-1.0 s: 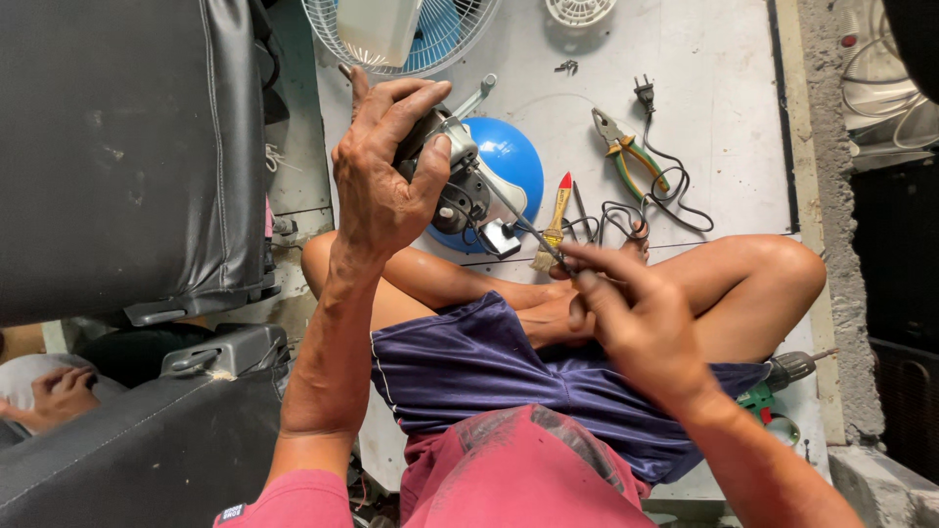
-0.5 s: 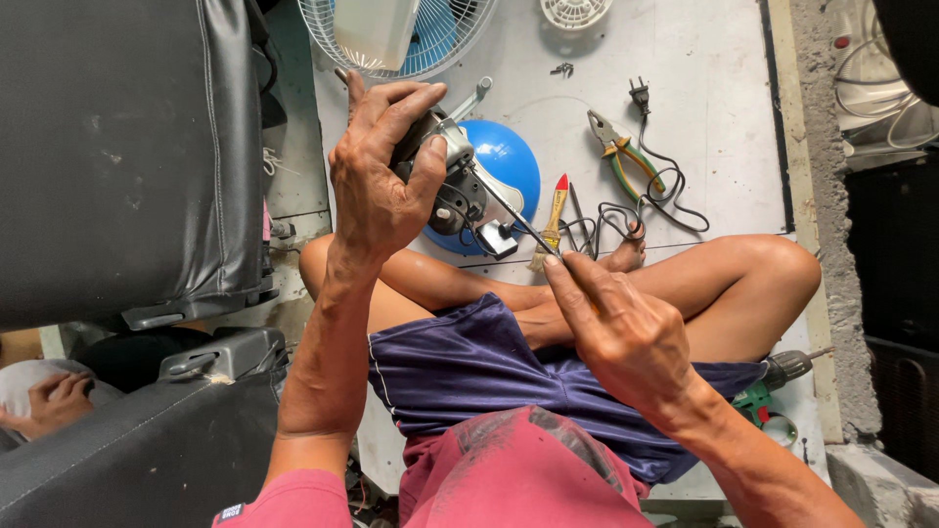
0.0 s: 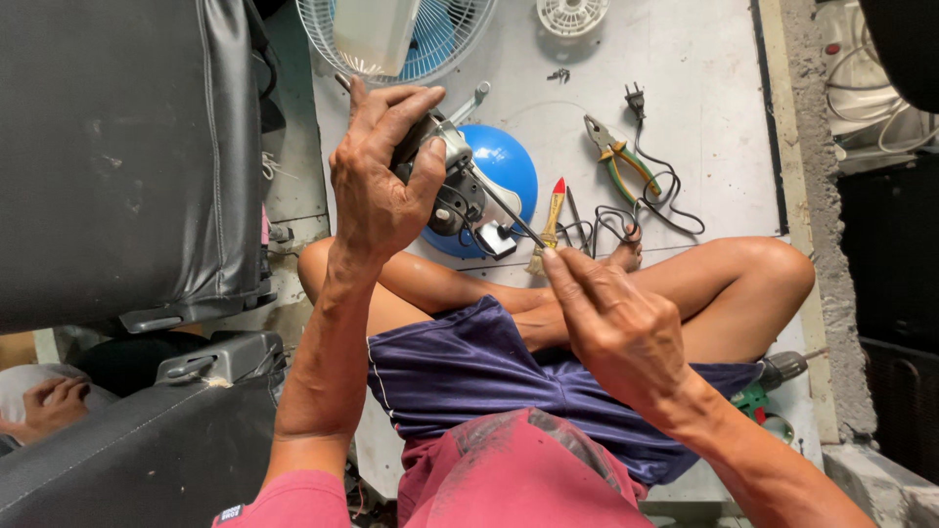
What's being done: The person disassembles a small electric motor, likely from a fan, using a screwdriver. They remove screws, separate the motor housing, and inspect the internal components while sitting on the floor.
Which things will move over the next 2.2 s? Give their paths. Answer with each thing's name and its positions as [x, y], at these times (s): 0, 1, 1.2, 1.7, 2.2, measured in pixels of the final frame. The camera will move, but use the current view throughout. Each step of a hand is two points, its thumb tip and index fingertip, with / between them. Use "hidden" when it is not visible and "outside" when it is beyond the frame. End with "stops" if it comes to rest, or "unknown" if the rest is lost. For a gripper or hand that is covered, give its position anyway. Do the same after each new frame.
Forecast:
metal fan motor assembly: [437, 169] [425, 162] [421, 155] [419, 143] [412, 144]
long black-handled screwdriver: [531, 235] [627, 104] [601, 85] [560, 55] [583, 79]
small dark screw: hidden hidden hidden [553, 75] [548, 115]
right hand: [575, 286]/[550, 249] [629, 146]/[626, 128] [598, 95]/[586, 99] [560, 72]/[567, 72] [551, 112]/[552, 106]

